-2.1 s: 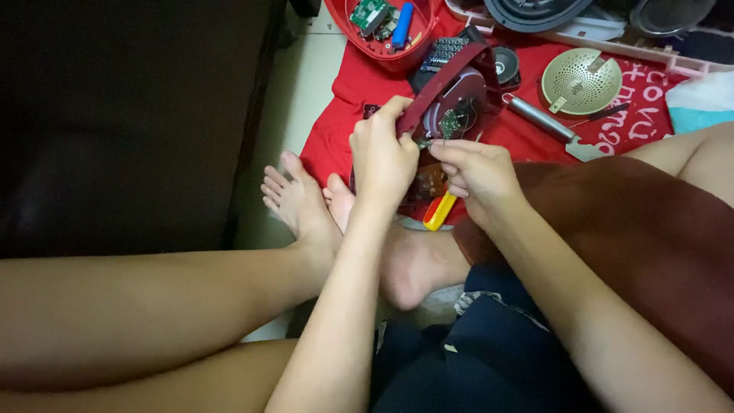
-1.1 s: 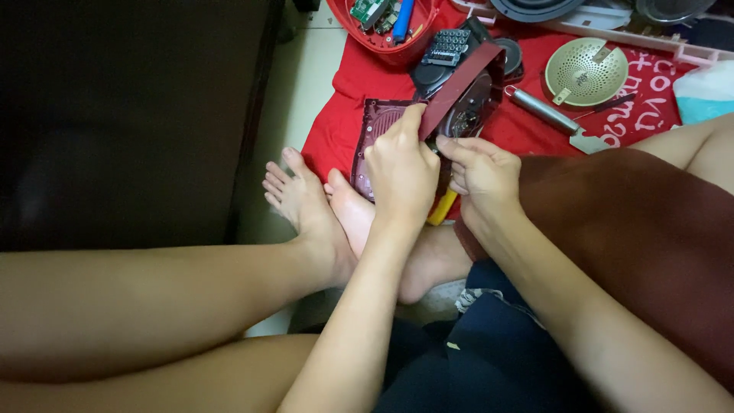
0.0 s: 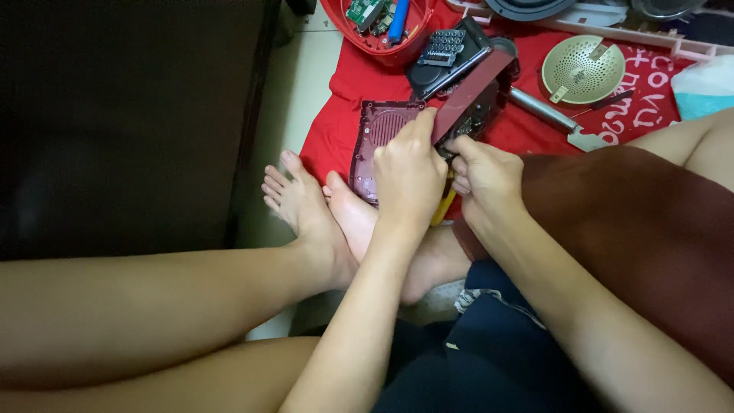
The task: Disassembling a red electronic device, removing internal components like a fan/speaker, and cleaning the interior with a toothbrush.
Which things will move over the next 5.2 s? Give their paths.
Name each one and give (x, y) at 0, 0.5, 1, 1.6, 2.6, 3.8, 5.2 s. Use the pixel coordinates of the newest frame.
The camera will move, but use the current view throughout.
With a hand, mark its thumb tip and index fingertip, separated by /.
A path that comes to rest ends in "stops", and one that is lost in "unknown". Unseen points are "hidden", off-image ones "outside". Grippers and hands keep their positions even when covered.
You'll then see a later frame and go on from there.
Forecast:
maroon casing half with white round grille: (473, 99) (472, 108) (470, 118) (435, 112) (418, 117) (442, 110) (442, 110)
round maroon disc module with wired circuit boards: (476, 115) (473, 124) (475, 126) (448, 123) (456, 138) (477, 163) (472, 140)
left hand: (423, 144)/(435, 113) (417, 149)/(434, 121) (420, 151)/(432, 125) (400, 142)/(403, 130) (383, 134)/(378, 122) (470, 141)/(461, 144) (449, 128)/(449, 113)
right hand: (447, 143)/(462, 151) (450, 154)/(470, 160) (444, 135)/(451, 166) (418, 147)/(480, 121) (423, 155)/(483, 114) (471, 161)/(501, 131) (522, 155)/(521, 122)

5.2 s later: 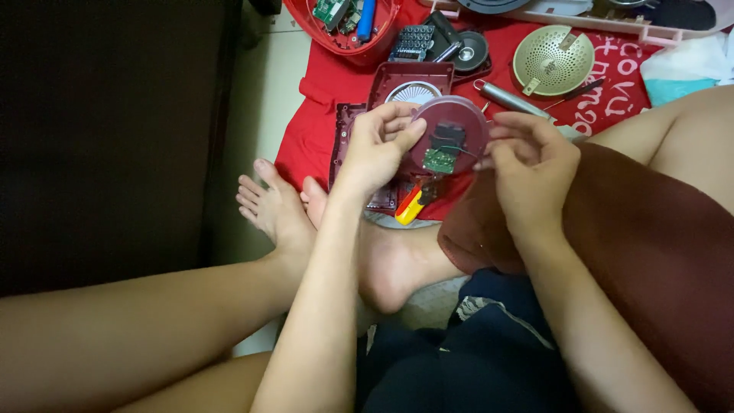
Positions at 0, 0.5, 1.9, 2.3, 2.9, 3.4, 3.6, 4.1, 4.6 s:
round maroon disc module with wired circuit boards: (447, 135) (458, 131) (489, 117) (484, 116) (481, 121) (465, 131) (452, 147) (451, 148) (451, 135)
left hand: (425, 123)/(424, 109) (447, 129)/(439, 112) (469, 133)/(471, 113) (469, 129)/(474, 109) (461, 131)/(463, 110) (455, 125)/(455, 118) (442, 122)/(443, 118) (451, 116)/(450, 126) (451, 99)/(448, 120)
right hand: (496, 148)/(493, 116) (449, 151)/(471, 126) (489, 133)/(505, 125) (483, 135)/(496, 129) (480, 139)/(492, 139) (479, 128)/(486, 148) (472, 125)/(481, 151) (469, 132)/(469, 155) (477, 136)/(470, 143)

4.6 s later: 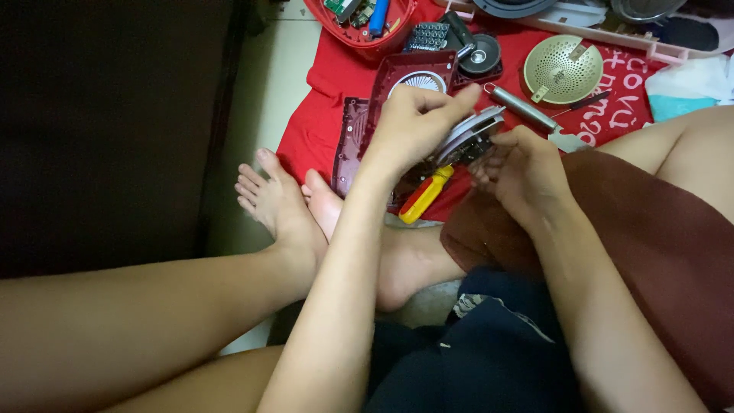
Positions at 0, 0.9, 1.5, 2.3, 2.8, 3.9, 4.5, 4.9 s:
round maroon disc module with wired circuit boards: (470, 135) (481, 148) (481, 146) (479, 141) (490, 118) (479, 111) (477, 129) (479, 129)
left hand: (476, 99)/(469, 120) (388, 115)/(373, 107) (396, 130)/(405, 111) (444, 88)/(455, 84) (539, 108)/(494, 155) (509, 99)/(472, 149) (506, 101)/(473, 148) (507, 105)/(469, 150)
right hand: (496, 139)/(488, 145) (508, 159)/(509, 156) (506, 158)/(506, 153) (502, 148)/(506, 151) (501, 140)/(495, 141) (489, 125)/(483, 131) stops

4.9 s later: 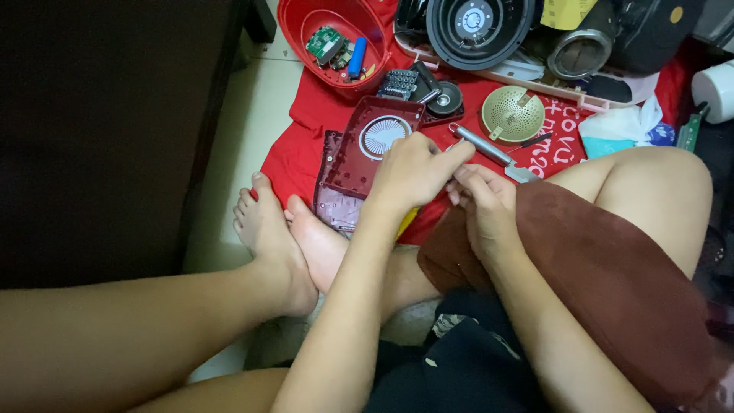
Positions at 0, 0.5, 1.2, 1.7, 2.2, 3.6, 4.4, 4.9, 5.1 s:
round maroon disc module with wired circuit boards: (451, 170) (449, 173) (448, 174) (449, 176) (452, 174) (442, 173) (401, 189) stops
left hand: (474, 151)/(443, 188) (470, 146)/(440, 181) (476, 144)/(445, 172) (476, 145)/(446, 175) (480, 145)/(444, 175) (478, 139)/(448, 169) (394, 139)/(407, 167) (406, 141)/(412, 170) (396, 138)/(413, 168)
right hand: (456, 168)/(451, 173) (452, 171)/(450, 179) (456, 167)/(452, 173) (457, 171)/(452, 175) (456, 171)/(451, 176) (455, 170)/(455, 183) (408, 197)/(418, 166) (406, 197)/(413, 173) (404, 200)/(413, 170)

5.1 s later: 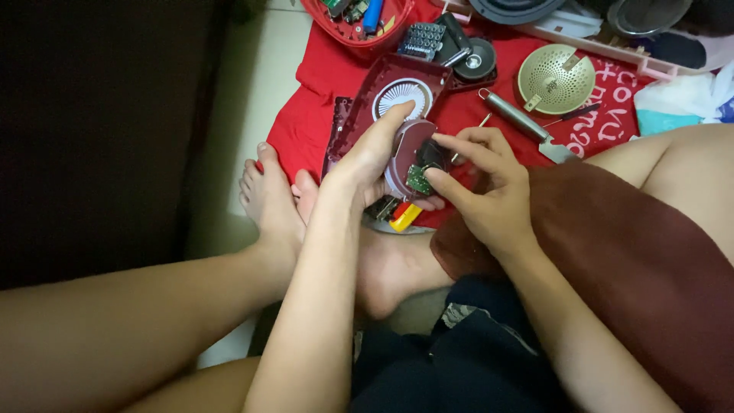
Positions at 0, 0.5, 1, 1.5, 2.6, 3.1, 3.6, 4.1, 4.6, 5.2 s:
round maroon disc module with wired circuit boards: (416, 159) (414, 139) (416, 132) (424, 137) (409, 138) (410, 139) (411, 139) (415, 140) (417, 142) (408, 132)
left hand: (417, 98)/(435, 135) (391, 77)/(417, 116) (394, 84)/(419, 94) (418, 86)/(426, 106) (387, 89)/(421, 105) (391, 88)/(424, 103) (391, 87)/(423, 102) (388, 91)/(418, 106) (388, 94)/(420, 110) (377, 87)/(407, 95)
right hand: (423, 173)/(436, 138) (416, 185)/(435, 175) (443, 161)/(426, 170) (421, 172)/(425, 175) (440, 159)/(442, 155) (444, 159)/(444, 157) (445, 158)/(443, 160) (450, 160)/(450, 160) (451, 161)/(449, 165) (424, 171)/(425, 170)

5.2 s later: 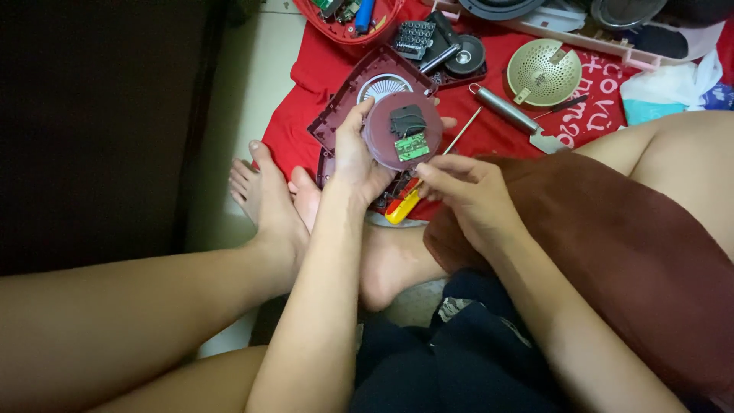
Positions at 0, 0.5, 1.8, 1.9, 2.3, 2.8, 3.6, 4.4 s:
round maroon disc module with wired circuit boards: (404, 132) (400, 135) (422, 142) (424, 128) (452, 131) (458, 132) (438, 111) (453, 140)
left hand: (371, 88)/(402, 95) (375, 93)/(407, 98) (419, 72)/(420, 82) (447, 76)/(386, 118) (490, 143)/(429, 89) (504, 137)/(437, 96) (504, 125)/(415, 76) (430, 151)/(421, 136)
right hand: (420, 169)/(421, 168) (421, 183)/(416, 174) (435, 170)/(425, 174) (434, 175)/(420, 176) (435, 170)/(420, 168) (436, 171)/(423, 164) (480, 157)/(472, 150) (471, 132)/(473, 131)

